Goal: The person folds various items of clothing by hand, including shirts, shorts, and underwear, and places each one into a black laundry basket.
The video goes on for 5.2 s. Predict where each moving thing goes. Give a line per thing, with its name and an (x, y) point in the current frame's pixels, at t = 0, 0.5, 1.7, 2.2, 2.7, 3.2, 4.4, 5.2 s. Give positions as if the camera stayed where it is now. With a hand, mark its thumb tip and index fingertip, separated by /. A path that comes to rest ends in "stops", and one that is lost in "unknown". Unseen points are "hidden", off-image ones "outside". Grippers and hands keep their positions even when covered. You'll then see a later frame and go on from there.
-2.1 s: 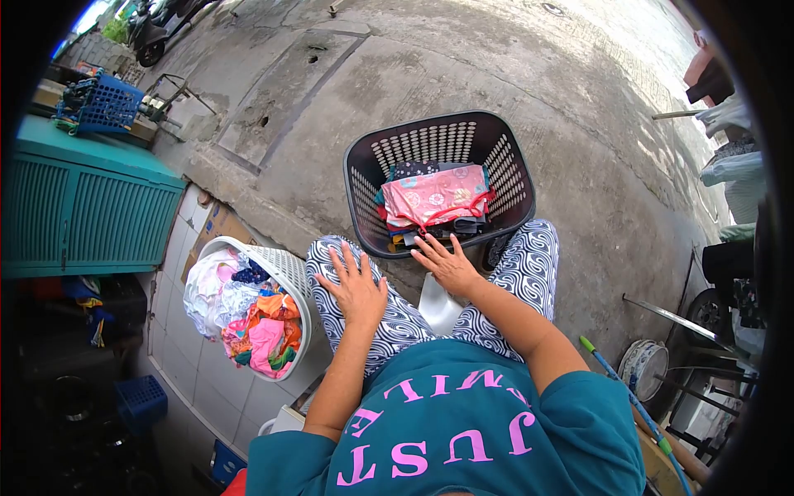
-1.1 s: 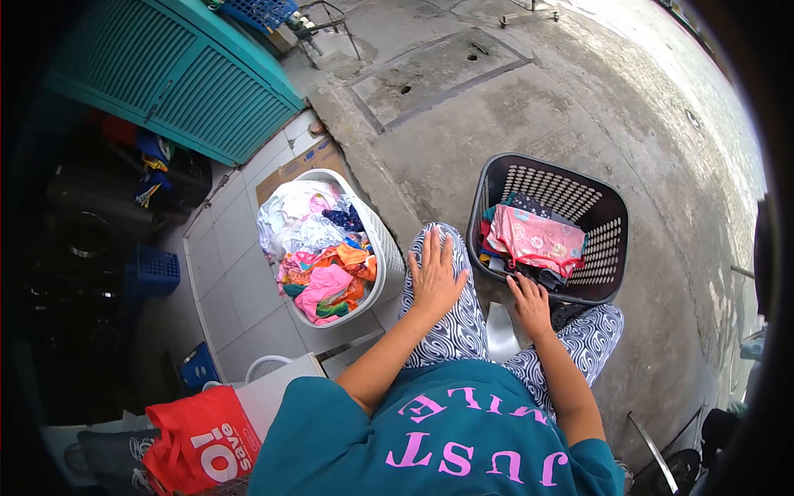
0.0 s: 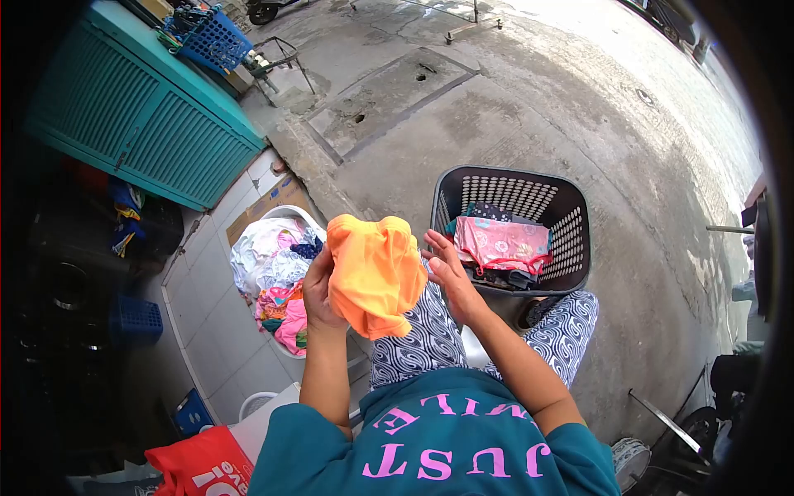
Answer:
orange printed underwear: (375, 275) (396, 294) (399, 275) (476, 256) (512, 204) (489, 246) stops
pink shorts: (293, 322) (293, 322) (293, 322) (293, 322) (293, 322) (293, 322) (245, 347) (440, 189)
left hand: (320, 248)/(341, 231) (359, 271)/(371, 270) (345, 255)/(338, 247) (427, 233)/(427, 226) (482, 208)/(488, 198) (419, 266)/(420, 248) (215, 305)/(208, 299) (319, 164)/(299, 149)
right hand: (436, 257)/(426, 241) (441, 273)/(441, 255) (439, 261)/(433, 252) (529, 243)/(527, 232) (556, 224)/(554, 216) (524, 285)/(528, 285) (456, 237)/(445, 231) (480, 176)/(479, 160)

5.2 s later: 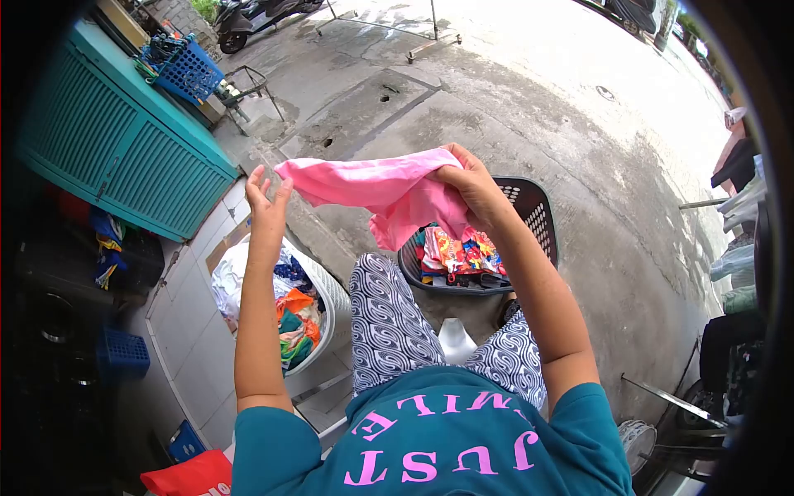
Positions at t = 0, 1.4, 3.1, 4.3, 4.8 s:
pink shorts: (391, 188) (461, 204) (498, 205) hidden (469, 248)
left hand: (288, 180)/(270, 168) (392, 189)/(383, 180) outside unknown
right hand: (429, 175)/(428, 163) (523, 181)/(522, 181) (502, 186)/(506, 173) unknown

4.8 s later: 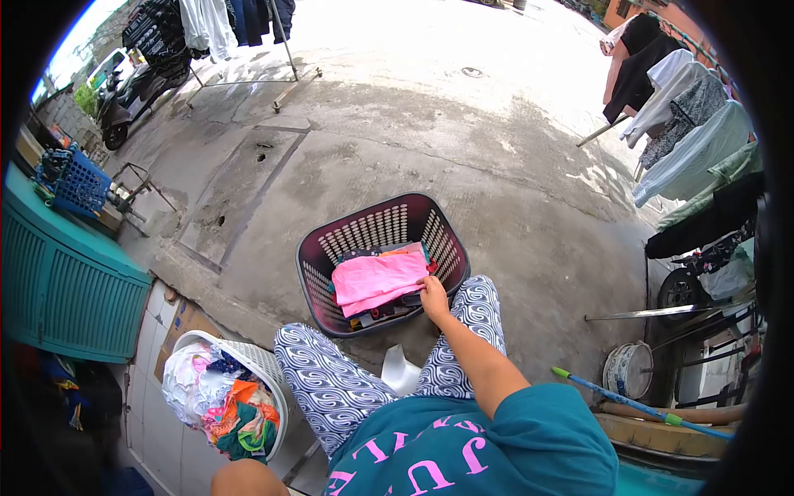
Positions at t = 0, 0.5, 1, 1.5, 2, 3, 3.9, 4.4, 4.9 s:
green printed shirt with lime trim: (252, 433) (252, 433) (252, 433) (252, 433) (252, 433) (252, 433) (252, 433) (209, 455) (108, 430)

